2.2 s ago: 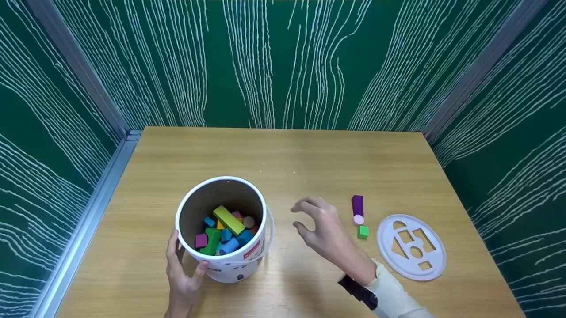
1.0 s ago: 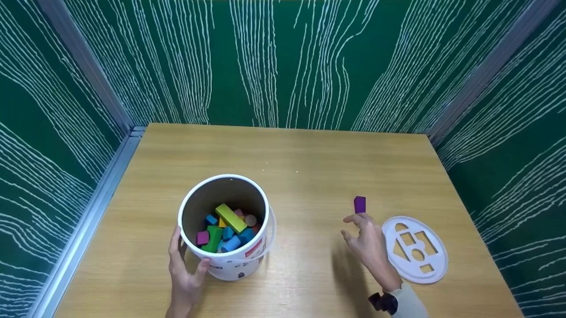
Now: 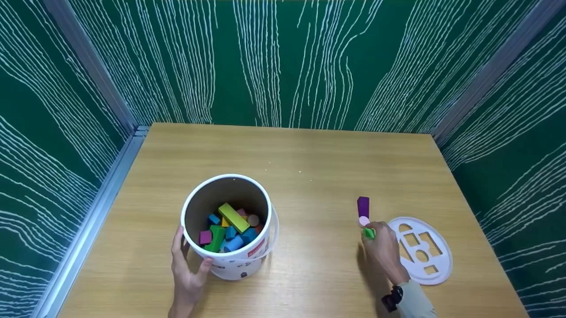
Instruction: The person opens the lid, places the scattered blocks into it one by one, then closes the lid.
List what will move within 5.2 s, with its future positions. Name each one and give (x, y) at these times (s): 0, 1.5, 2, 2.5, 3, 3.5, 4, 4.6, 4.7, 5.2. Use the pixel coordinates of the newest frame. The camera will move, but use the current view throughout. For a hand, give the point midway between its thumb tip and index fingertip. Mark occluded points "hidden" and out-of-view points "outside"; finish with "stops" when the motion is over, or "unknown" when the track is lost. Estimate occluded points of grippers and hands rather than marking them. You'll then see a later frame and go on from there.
small green cube block: (369, 233) (364, 240) (354, 234) (341, 223) (331, 216) (312, 209) (289, 203) (258, 203) (254, 205) (243, 228)
right hand: (377, 228) (373, 235) (363, 230) (349, 220) (337, 214) (316, 208) (293, 202) (263, 203) (258, 205) (249, 216)

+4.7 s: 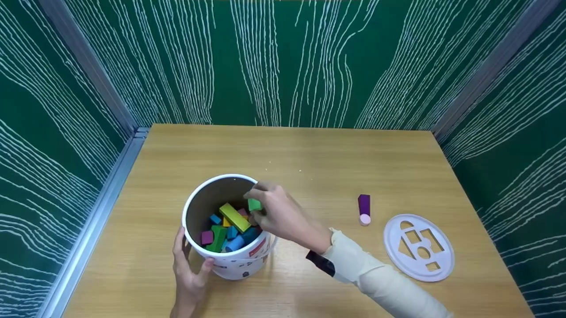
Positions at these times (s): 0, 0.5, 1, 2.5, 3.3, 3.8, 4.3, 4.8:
small green cube block: (255, 204) (244, 227) stops
right hand: (258, 204) (250, 216) (261, 217) (337, 219) (361, 216) (369, 218) stops

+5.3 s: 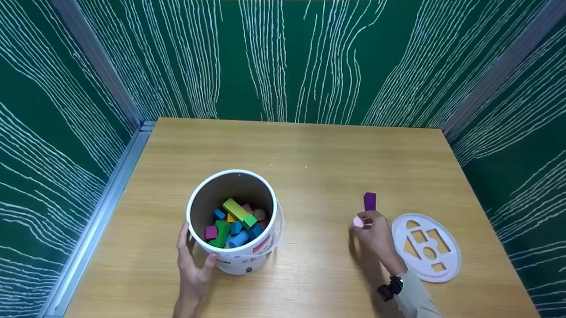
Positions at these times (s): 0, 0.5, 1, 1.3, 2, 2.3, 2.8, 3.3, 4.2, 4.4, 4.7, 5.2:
pink cylinder block: (358, 222) (349, 217) (337, 210) (330, 207) (305, 201) (295, 201) (272, 202) (258, 206) hidden hidden hidden hidden
right hand: (369, 220) (360, 217) (347, 210) (340, 207) (315, 203) (304, 202) (280, 204) (264, 207) (277, 209) (298, 200) (322, 197) (346, 198)

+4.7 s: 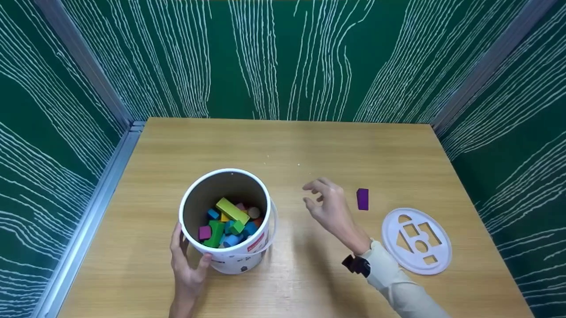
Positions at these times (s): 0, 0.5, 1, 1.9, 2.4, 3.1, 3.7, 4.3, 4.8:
long dark purple block: (363, 199) (363, 199) (363, 198) (363, 196) (362, 197) (359, 198) (362, 197) (349, 188) (330, 185)
right hand: (315, 193) (339, 194) (356, 194) (372, 194) (373, 192) (374, 201) (375, 194) (362, 186) (342, 184)

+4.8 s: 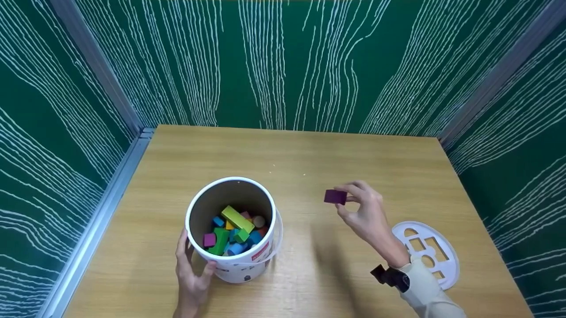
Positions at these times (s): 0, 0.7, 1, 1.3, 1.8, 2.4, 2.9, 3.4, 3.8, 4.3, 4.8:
long dark purple block: (335, 197) (303, 193) (284, 199) (268, 207) (250, 234) hidden hidden hidden hidden hidden hidden
white shape-sorter lid: (424, 255) (424, 255) (424, 255) (424, 255) (424, 255) (424, 255) (424, 255) (424, 255) (424, 255) (422, 257) (411, 264)
right hand: (347, 196) (315, 192) (292, 198) (273, 208) (259, 219) (275, 222) (338, 232) (390, 247) (427, 272) (454, 289) (455, 287)

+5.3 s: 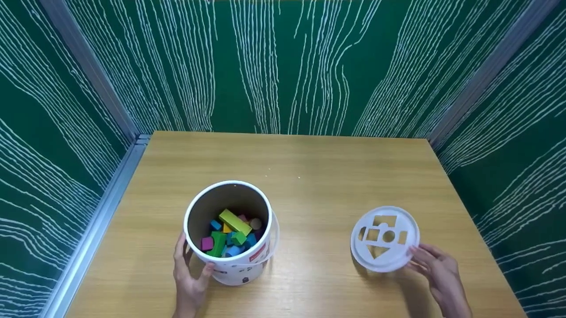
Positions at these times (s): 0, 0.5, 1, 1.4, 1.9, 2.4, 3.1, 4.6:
white shape-sorter lid: (385, 238) (341, 207) (265, 207) (228, 220) (229, 219) (230, 218) (231, 218) (247, 203)
white toy bucket with handle: (231, 233) (231, 233) (231, 233) (231, 233) (231, 233) (231, 233) (231, 233) (247, 217)
left hand: (210, 245) (209, 244) (210, 246) (210, 240) (215, 239) (214, 239) (216, 237) (239, 222)
right hand: (422, 241) (367, 230) (301, 233) (273, 237) (271, 230) (272, 232) (271, 223) (253, 180)

